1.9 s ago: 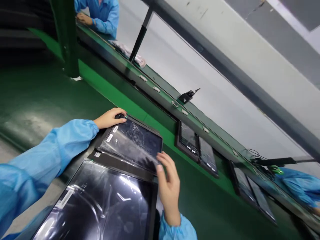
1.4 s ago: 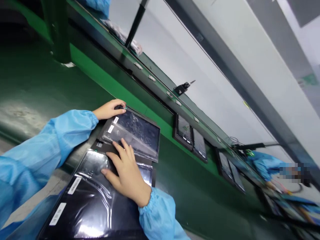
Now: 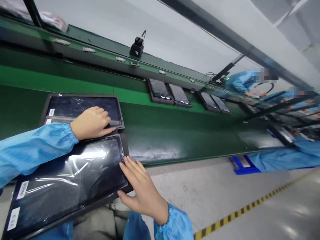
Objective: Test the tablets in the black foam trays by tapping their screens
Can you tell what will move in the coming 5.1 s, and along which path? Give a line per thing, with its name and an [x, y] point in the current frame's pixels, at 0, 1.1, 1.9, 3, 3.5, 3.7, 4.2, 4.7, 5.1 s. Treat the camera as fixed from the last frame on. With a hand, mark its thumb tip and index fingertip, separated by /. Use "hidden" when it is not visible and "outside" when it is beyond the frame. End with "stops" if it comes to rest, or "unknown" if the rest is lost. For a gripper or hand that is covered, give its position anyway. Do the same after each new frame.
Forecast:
black foam tray with two tablets: [78, 137] [85, 136] [80, 123] hidden [94, 126] [94, 126] [95, 130] [95, 131] [98, 131]
left hand: [116, 129]/[104, 125] [10, 166]/[34, 140] [46, 93]/[45, 90] unknown
right hand: [120, 194]/[118, 163] [154, 156]/[141, 145] [134, 181]/[126, 172] unknown

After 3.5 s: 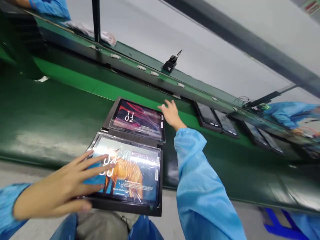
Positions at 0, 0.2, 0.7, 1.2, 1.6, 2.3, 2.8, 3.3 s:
black foam tray with two tablets: [133, 139] [133, 139] [134, 143] [134, 144] [136, 144] [137, 144] [133, 145] [131, 147]
left hand: [86, 198]/[103, 187] [97, 136]/[102, 129] [92, 162]/[96, 145] [90, 184]/[89, 152] [117, 131]/[123, 126] [107, 119]/[118, 118] [115, 108]/[113, 99] [117, 115]/[123, 110]
right hand: [161, 104]/[158, 108] [173, 105]/[168, 104] [175, 148]/[166, 141] [181, 151]/[167, 141] [180, 147]/[167, 138] [174, 122]/[166, 117] [162, 131]/[166, 116] [161, 130]/[168, 117]

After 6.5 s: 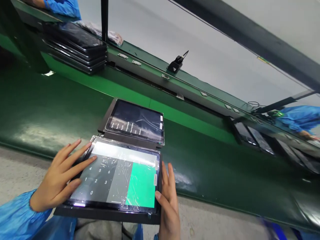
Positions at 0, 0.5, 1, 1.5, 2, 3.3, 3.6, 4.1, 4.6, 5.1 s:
black foam tray with two tablets: [129, 141] [130, 142] [126, 140] [126, 140] [125, 138] [215, 145] [204, 113] stops
black foam tray with two tablets: hidden hidden hidden hidden hidden [131, 141] [135, 139] [135, 139] [128, 138] [122, 139]
left hand: [81, 173]/[98, 158] [67, 172]/[78, 150] [96, 137]/[109, 130] [99, 127]/[109, 115] [98, 128]/[110, 122] [127, 114]/[131, 109] [121, 99]/[123, 99] [127, 99]/[126, 101] [127, 101]/[125, 102] [118, 116]/[118, 116]
right hand: [158, 187]/[170, 165] [150, 187]/[167, 165] [162, 190]/[172, 171] [87, 231]/[94, 200] [106, 219]/[109, 209] [220, 168]/[206, 159] [192, 133]/[193, 132] [191, 120]/[190, 122] [154, 152]/[154, 144] [153, 169]/[157, 158]

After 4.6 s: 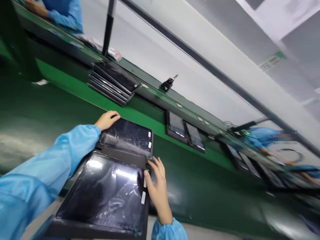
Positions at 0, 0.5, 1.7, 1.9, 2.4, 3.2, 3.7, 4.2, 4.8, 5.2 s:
black foam tray with two tablets: [120, 157] [113, 158] [121, 158] [121, 158] [121, 158] [119, 161] [121, 156] [123, 156] [127, 158] [127, 160]
left hand: [121, 116]/[119, 117] [112, 134]/[112, 133] [73, 176]/[89, 167] [62, 223]/[85, 205] [80, 236]/[102, 220] [78, 196]/[79, 171] [78, 201]/[77, 173] [91, 158]/[91, 144] [103, 146]/[101, 139] [117, 133]/[118, 128]
right hand: [145, 173]/[145, 164] [143, 191]/[148, 179] [140, 132]/[140, 130] [157, 132]/[153, 130] [166, 157]/[161, 153] [113, 149]/[109, 141] [146, 158]/[146, 148] [152, 146]/[156, 138] [148, 145]/[156, 133] [148, 145]/[156, 133]

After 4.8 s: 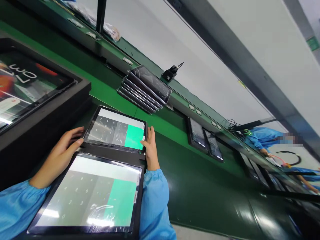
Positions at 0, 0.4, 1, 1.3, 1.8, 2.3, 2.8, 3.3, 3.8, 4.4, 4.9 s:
black foam tray with two tablets: [113, 152] [113, 154] [112, 155] [112, 153] [108, 155] [103, 154] [103, 157] [106, 152] [107, 151] [104, 156] [100, 157]
left hand: [83, 137]/[84, 128] [101, 123]/[105, 117] [96, 118]/[100, 112] [92, 118]/[92, 110] [83, 134]/[85, 122] [63, 175]/[71, 150] [59, 185]/[73, 165] [53, 189]/[65, 173] [41, 182]/[52, 159] [82, 143]/[96, 137] [63, 141]/[81, 132]
right hand: [140, 139]/[150, 126] [140, 139]/[151, 126] [140, 139]/[150, 125] [140, 138]/[152, 126] [140, 159]/[151, 143] [125, 205]/[148, 176] [124, 207]/[145, 177] [125, 206]/[145, 176] [127, 200]/[146, 175] [111, 234]/[115, 208] outside/[48, 216]

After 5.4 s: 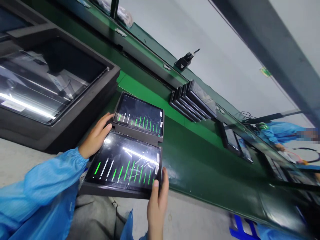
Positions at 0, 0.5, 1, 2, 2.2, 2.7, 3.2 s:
black foam tray with two tablets: [135, 135] [135, 134] [155, 111] [164, 102] [162, 100] [160, 99] [158, 98]
left hand: [111, 125]/[113, 115] [88, 195]/[84, 167] [118, 110]/[112, 103] [133, 88]/[123, 81] [130, 82]/[122, 75] [134, 94]/[124, 87] [132, 84]/[126, 79]
right hand: [156, 181]/[163, 170] [170, 190]/[163, 179] [166, 155]/[162, 145] [156, 135]/[159, 125] [151, 132]/[155, 122] [174, 119]/[173, 115] [192, 106]/[186, 109]

